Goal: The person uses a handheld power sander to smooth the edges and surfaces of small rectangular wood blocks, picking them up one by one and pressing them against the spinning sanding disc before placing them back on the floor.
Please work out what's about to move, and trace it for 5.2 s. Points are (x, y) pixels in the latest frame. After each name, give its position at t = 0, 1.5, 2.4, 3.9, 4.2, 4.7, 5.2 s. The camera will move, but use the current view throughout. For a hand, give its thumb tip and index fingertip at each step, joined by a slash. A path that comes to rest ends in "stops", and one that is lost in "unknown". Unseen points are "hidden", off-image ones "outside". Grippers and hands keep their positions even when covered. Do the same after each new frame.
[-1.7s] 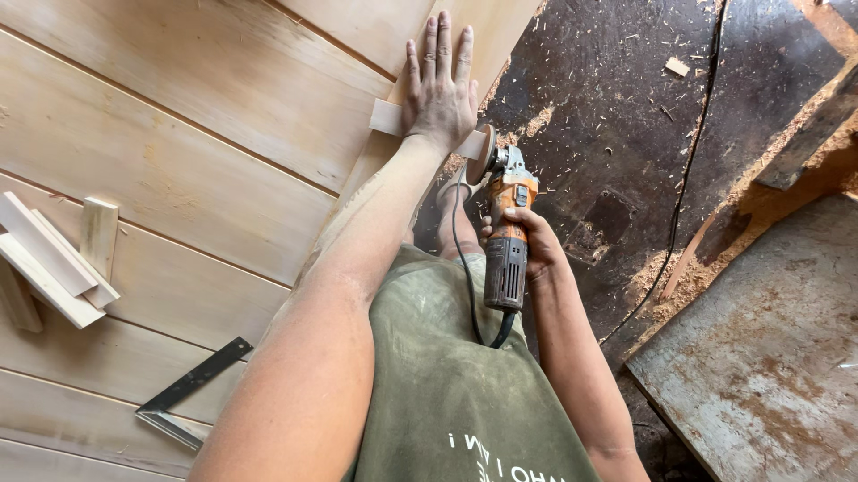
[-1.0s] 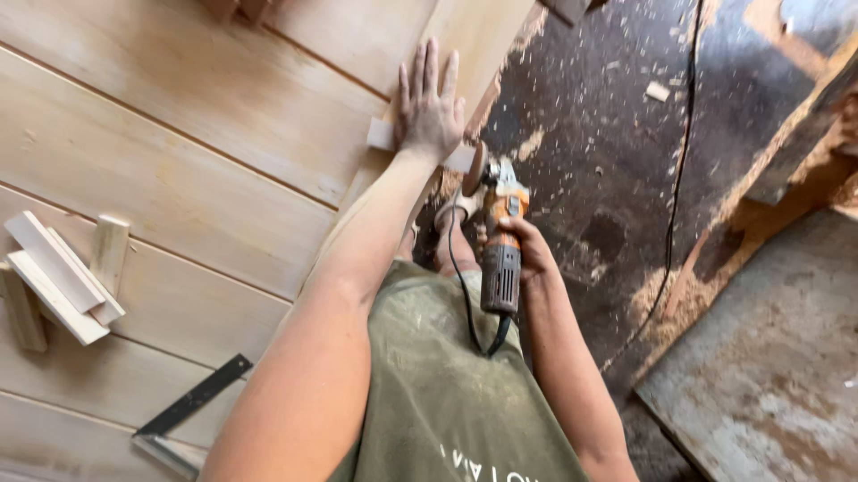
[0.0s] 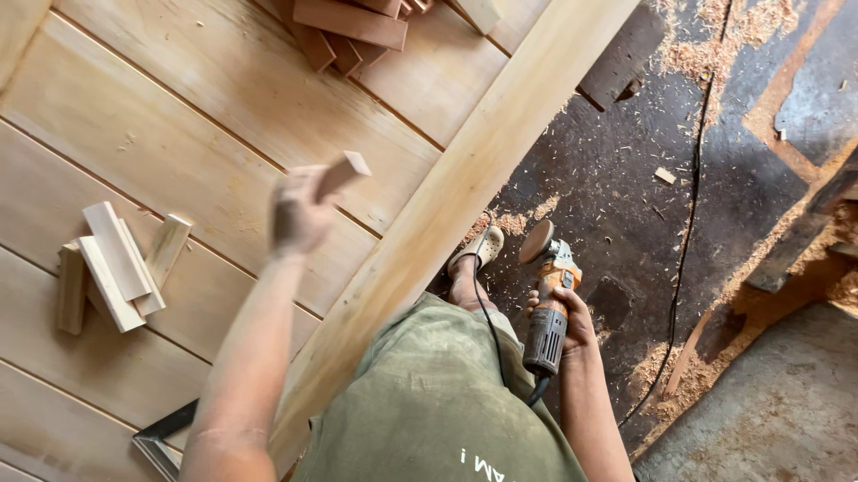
orange and grey power sander: (552, 295) (537, 293) (525, 284) stops
whitish wood block: (335, 178) hidden (92, 230) stops
pinkish wood block: (349, 20) (476, 206) (473, 198) (484, 198) (485, 198) (488, 196) (481, 194)
left hand: (331, 197)/(324, 174) (473, 211)/(489, 200) (493, 168)/(491, 130) stops
right hand: (556, 289)/(536, 283) (539, 284)/(524, 284) (526, 277)/(510, 277) stops

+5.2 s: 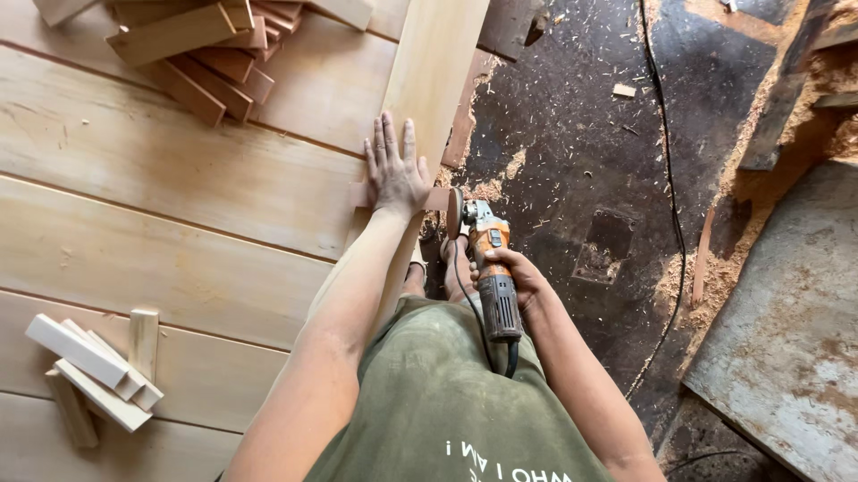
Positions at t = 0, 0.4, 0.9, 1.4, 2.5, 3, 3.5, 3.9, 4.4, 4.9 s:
pinkish wood block: (401, 197) (399, 197) (398, 199) (398, 198) (100, 317) (106, 342) stops
pale yellow wood block: hidden hidden hidden hidden hidden hidden hidden (183, 40) (391, 208) (399, 203)
left hand: (422, 159)/(405, 118) (422, 160)/(405, 120) (424, 160)/(407, 120) (422, 160)/(406, 121) (127, 322)/(72, 324) (205, 72)/(163, 33) (207, 45)/(195, 32) (230, 85)/(208, 48) (420, 218)/(430, 196) (421, 164)/(402, 126)

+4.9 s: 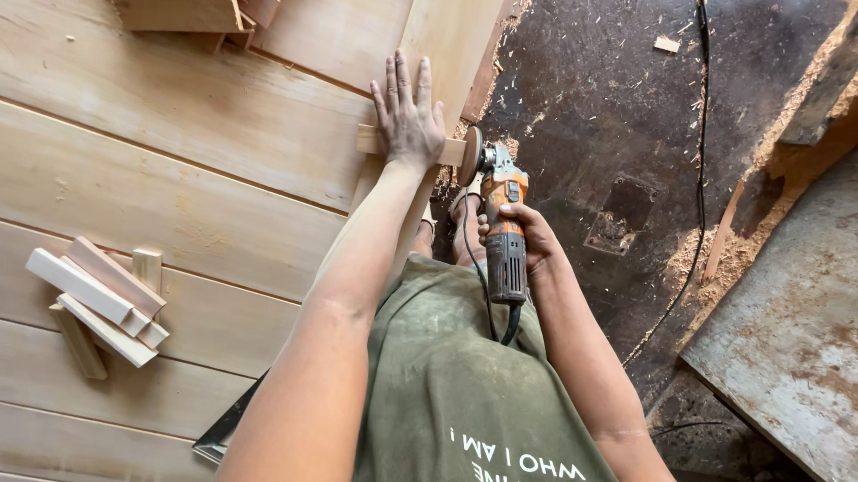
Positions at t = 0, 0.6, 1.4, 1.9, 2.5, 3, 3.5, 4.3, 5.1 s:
orange and grey power sander: (505, 218) (504, 212) (500, 219) (501, 218) (501, 217) (502, 217) (525, 239) (516, 233) (516, 234)
pale yellow wood block: (412, 146) (413, 149) (414, 147) (412, 147) (413, 148) (413, 142) (349, 149) (64, 232) (64, 232)
tan wood block: (181, 15) (181, 15) (181, 15) (181, 15) (181, 15) (181, 15) (181, 15) (174, 22) (370, 135)
left hand: (439, 105)/(421, 59) (443, 106)/(423, 58) (441, 107)/(424, 60) (440, 107)/(423, 59) (441, 108)/(424, 61) (440, 105)/(423, 57) (335, 172)/(327, 143) (187, 32)/outside (414, 181)/(412, 143)
right hand: (504, 209)/(486, 206) (502, 199)/(484, 198) (497, 209)/(484, 206) (497, 208)/(485, 207) (497, 205)/(485, 203) (498, 208)/(486, 206) (523, 227)/(509, 225) (513, 220)/(502, 219) (515, 223)/(502, 222)

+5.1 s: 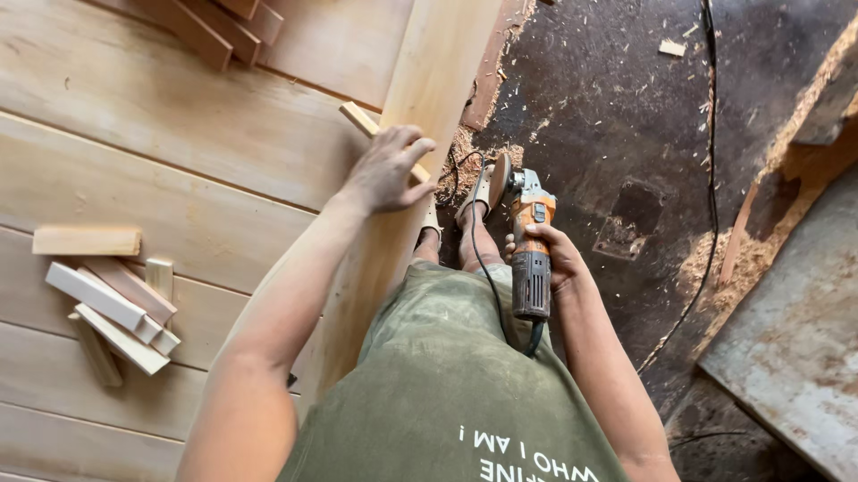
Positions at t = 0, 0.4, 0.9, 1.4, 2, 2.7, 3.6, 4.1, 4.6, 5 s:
orange and grey power sander: (531, 238) (531, 240) (532, 236) (529, 232) (522, 227) (520, 228) (520, 225) (520, 225) (519, 223) (519, 231)
tan wood block: (385, 142) (364, 156) (431, 155) stops
left hand: (430, 187)/(428, 150) (375, 194)/(384, 161) (450, 175)/(462, 139) (449, 114)/(429, 70) stops
right hand: (529, 228)/(516, 227) (531, 230)/(517, 230) (532, 227)/(516, 226) (527, 223)/(510, 219) (520, 218)/(505, 214) (517, 219)/(504, 217) (516, 218)/(503, 215) (516, 218)/(503, 217) (516, 214)/(504, 213) (517, 224)/(502, 221)

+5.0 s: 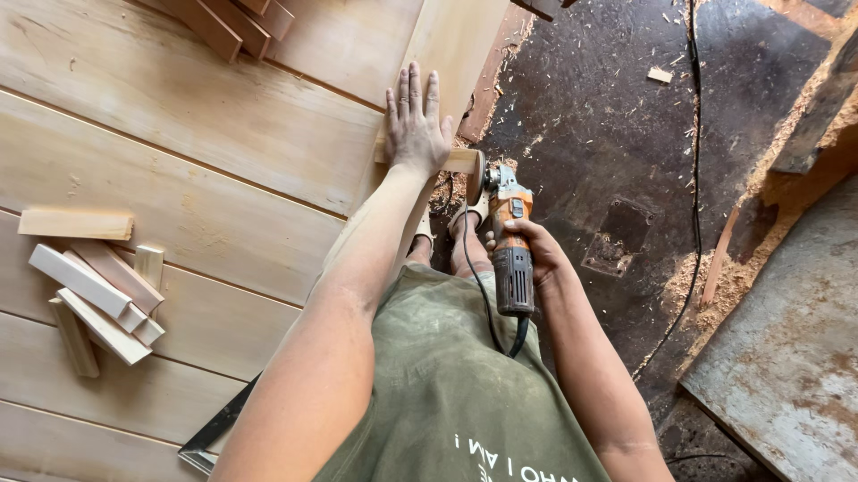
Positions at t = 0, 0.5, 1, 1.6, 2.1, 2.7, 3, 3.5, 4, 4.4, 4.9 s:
orange and grey power sander: (511, 232) (524, 220) (520, 251) (517, 247) (518, 243) (515, 236) (510, 233) (505, 219) stops
tan wood block: (426, 157) (429, 157) (261, 151) (66, 242) stops
reddish-brown wood block: (206, 25) (206, 25) (206, 25) (195, 14) (190, 67) (406, 140) (417, 150) (420, 137) stops
left hand: (447, 115)/(430, 69) (453, 118)/(436, 71) (276, 167)/(258, 146) (219, 21)/(153, 4) (237, 105)/(229, 80) (415, 147)/(407, 119) (427, 171)/(437, 143) (443, 99)/(425, 53) stops
right hand: (509, 224)/(494, 222) (522, 210)/(507, 207) (518, 239)/(505, 237) (515, 236)/(504, 233) (515, 234)/(505, 233) (514, 226)/(502, 226) (509, 224)/(495, 222) (503, 212)/(488, 212) stops

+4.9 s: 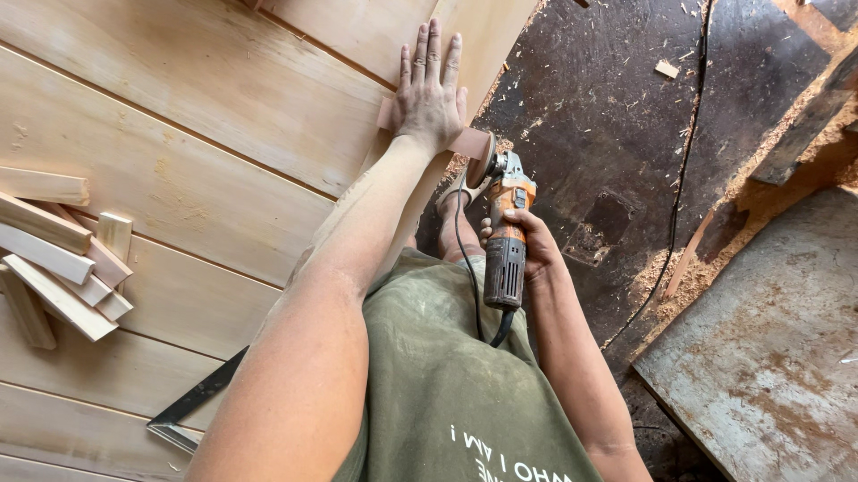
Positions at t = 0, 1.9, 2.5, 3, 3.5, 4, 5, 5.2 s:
orange and grey power sander: (508, 222) (524, 242) (529, 239) (519, 235) (508, 224) (504, 218) stops
reddish-brown wood block: (432, 130) (60, 207) stops
left hand: (462, 88)/(452, 32) outside outside (447, 144)/(453, 101) (461, 75)/(451, 19) (464, 82)/(455, 26) stops
right hand: (507, 212)/(492, 208) (527, 228)/(507, 225) (532, 225)/(512, 222) (520, 224)/(502, 219) (508, 210)/(486, 206) (504, 207)/(486, 206) stops

